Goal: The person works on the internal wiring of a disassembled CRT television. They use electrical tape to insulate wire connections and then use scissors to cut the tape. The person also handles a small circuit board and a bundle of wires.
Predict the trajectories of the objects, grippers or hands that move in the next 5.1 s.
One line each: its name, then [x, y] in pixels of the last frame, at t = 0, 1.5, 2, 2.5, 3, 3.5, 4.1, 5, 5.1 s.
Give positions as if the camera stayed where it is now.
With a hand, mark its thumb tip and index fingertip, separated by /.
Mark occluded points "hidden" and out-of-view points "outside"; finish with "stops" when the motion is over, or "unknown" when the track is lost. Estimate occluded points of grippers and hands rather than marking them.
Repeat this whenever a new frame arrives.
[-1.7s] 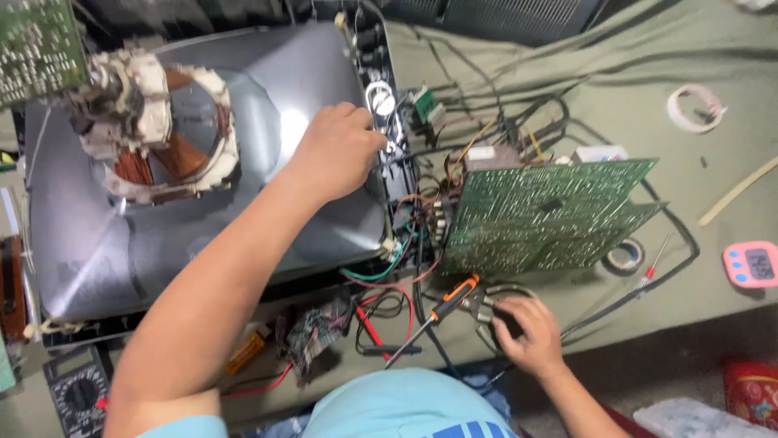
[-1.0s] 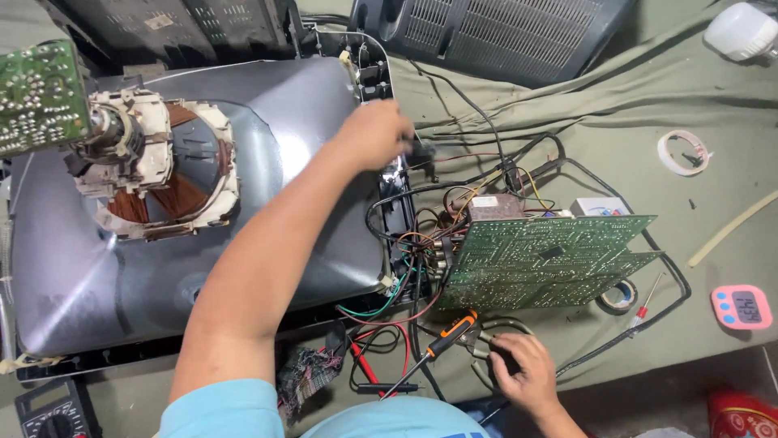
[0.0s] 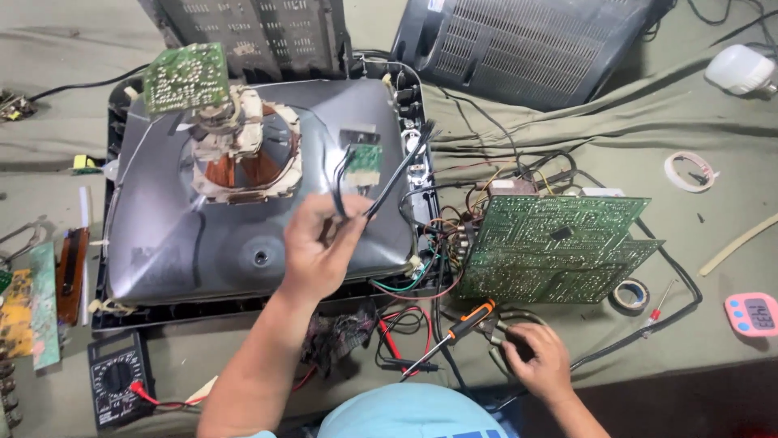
small green circuit board with dark cable: [362, 161] [342, 374] [348, 360] [329, 362] [332, 331] [326, 329] [334, 325] [299, 355] [286, 356]
left hand: [360, 218]/[358, 211] [363, 385]/[352, 364] [358, 364]/[358, 360] [329, 350]/[294, 333] [361, 358]/[364, 343] [360, 355]/[365, 346] [363, 355]/[372, 351] [246, 340]/[246, 335] [252, 343]/[250, 341]
right hand: [504, 342]/[509, 332] [351, 362]/[354, 353] [378, 360]/[377, 341] [381, 352]/[383, 338] [396, 348]/[395, 331] [386, 353]/[387, 341] [377, 356]/[377, 341] [442, 336]/[442, 333] [480, 332]/[481, 331]

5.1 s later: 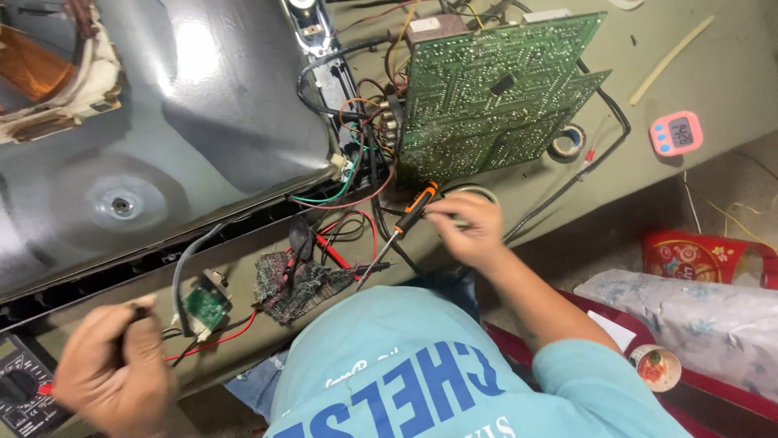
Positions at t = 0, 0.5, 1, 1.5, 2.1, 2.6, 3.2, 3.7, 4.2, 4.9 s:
small green circuit board with dark cable: [204, 307] [197, 301] [214, 271] [224, 255] [176, 306] [190, 297] [193, 299] [196, 298] [196, 300] [180, 328]
black electrical tape roll: [566, 142] [570, 138] [567, 140] [643, 140] [350, 206] [339, 250] [347, 256] [342, 248] [345, 240] [326, 246]
left hand: [148, 309]/[145, 305] [217, 276]/[222, 262] [222, 265]/[230, 246] [215, 263]/[227, 253] [283, 280]/[296, 273] [306, 274]/[321, 283] [328, 283]/[335, 282] [327, 276]/[334, 273] [324, 272]/[329, 266] [277, 266]/[282, 254]
right hand: [428, 214]/[429, 212] [545, 157]/[558, 145] [560, 159]/[562, 141] [659, 142]/[658, 129] [344, 245]/[363, 226] [325, 278]/[346, 276] [336, 283]/[353, 277] [334, 276]/[347, 270] [337, 265]/[351, 263] [339, 266]/[336, 270]

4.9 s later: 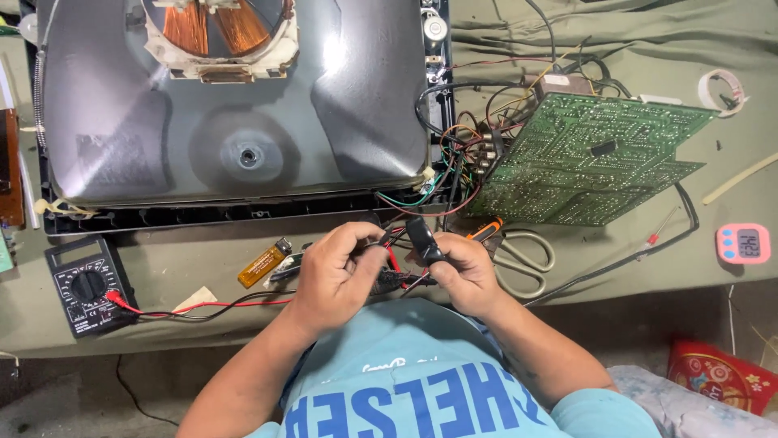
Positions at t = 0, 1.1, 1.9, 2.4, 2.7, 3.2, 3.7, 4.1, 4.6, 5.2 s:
small green circuit board with dark cable: [287, 273] [322, 255] [299, 261] [294, 265] [305, 271] [295, 267] [300, 267] [301, 263] [311, 264] [309, 270]
black electrical tape roll: [423, 242] [400, 238] [427, 274] [414, 282] [411, 272] [425, 245] [454, 227] [447, 237] [444, 246] [445, 248]
left hand: [380, 246]/[383, 238] [404, 262]/[409, 258] [408, 259]/[404, 266] [399, 253]/[391, 266] [396, 263]/[395, 276] [390, 254]/[397, 233] [388, 242]/[402, 223] [394, 244]/[400, 241] [403, 254]/[406, 264] [403, 262]/[410, 272]
right hand: [430, 262]/[420, 267] [404, 264]/[408, 235] [401, 285]/[420, 246] [400, 302]/[406, 245] [408, 271]/[397, 242] [417, 247]/[410, 240] [445, 233]/[441, 219] [434, 240]/[432, 225] [411, 268]/[427, 227] [427, 265]/[437, 233]

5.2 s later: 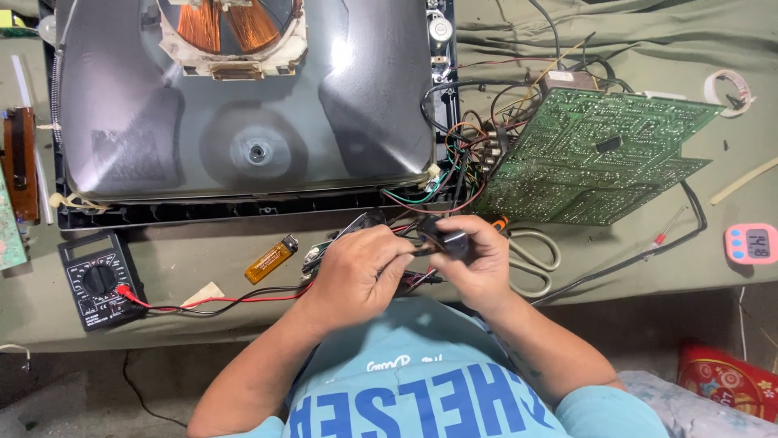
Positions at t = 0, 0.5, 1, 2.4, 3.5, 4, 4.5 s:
black electrical tape roll: [449, 240] [427, 245] [437, 245] [438, 254] stops
left hand: [407, 251]/[414, 261] [401, 238]/[407, 240] [410, 238]/[414, 235] [411, 239]/[410, 238] [413, 254]/[412, 254] [412, 255]/[410, 259] [415, 256]/[403, 254]
right hand: [430, 256]/[441, 226] [429, 243]/[423, 246] [425, 237]/[423, 245] [417, 249]/[422, 249] [419, 271]/[420, 245] [418, 278]/[420, 259] [419, 274]/[423, 254]

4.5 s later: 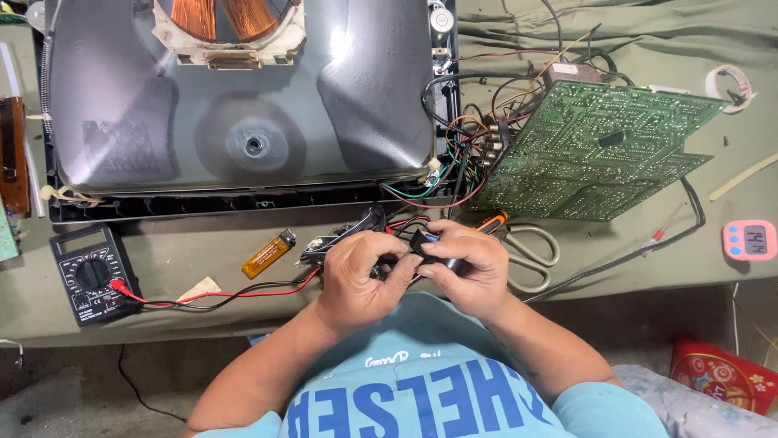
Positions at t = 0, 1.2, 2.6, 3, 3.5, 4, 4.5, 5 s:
small green circuit board with dark cable: [316, 249] [314, 248] [369, 251] [322, 256] [313, 256] [322, 248] [379, 240] [375, 228]
black electrical tape roll: [439, 253] [438, 249] [423, 246] [419, 249] [424, 208] [416, 206] [411, 194] [403, 228]
left hand: [416, 252]/[404, 250] [414, 256]/[425, 253] [394, 238]/[399, 254] [415, 260]/[417, 273] [403, 256]/[412, 262] [404, 249]/[417, 257] [395, 239]/[406, 237] [390, 221]/[395, 231]
right hand: [419, 271]/[424, 251] [417, 269]/[422, 244] [418, 260]/[417, 223] [435, 274]/[407, 208] [446, 223]/[416, 153] [434, 214]/[411, 147] [436, 208]/[411, 129] [404, 263]/[390, 203]

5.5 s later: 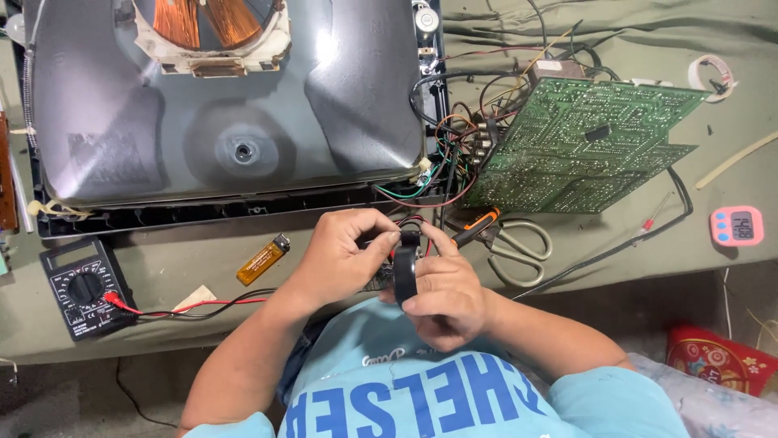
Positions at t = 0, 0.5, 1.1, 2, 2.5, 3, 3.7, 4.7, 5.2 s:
small green circuit board with dark cable: [368, 240] [371, 244] [376, 237] hidden hidden hidden [331, 276] [310, 289] [328, 283]
black electrical tape roll: [406, 274] [411, 274] [404, 276] [412, 262] [421, 251] [397, 209] [363, 197] [362, 185] [371, 171]
scissors with gray loop handles: [509, 247] [509, 247] [509, 247] [509, 247] [509, 247] [509, 247] [510, 240] [567, 254] [455, 272]
left hand: [392, 233]/[401, 241] [398, 240]/[408, 247] [407, 237]/[411, 239] [395, 222]/[399, 227] [394, 230]/[395, 224] [384, 217]/[386, 218] [346, 191]/[340, 191] [345, 183]/[345, 190] [344, 174]/[345, 175]
right hand: [413, 308]/[403, 313] [426, 314]/[408, 318] [429, 323]/[405, 317] [412, 296]/[411, 270] [419, 282]/[417, 256] [456, 247]/[462, 224] [507, 269]/[516, 234] [592, 276]/[583, 243] [454, 294]/[432, 273]

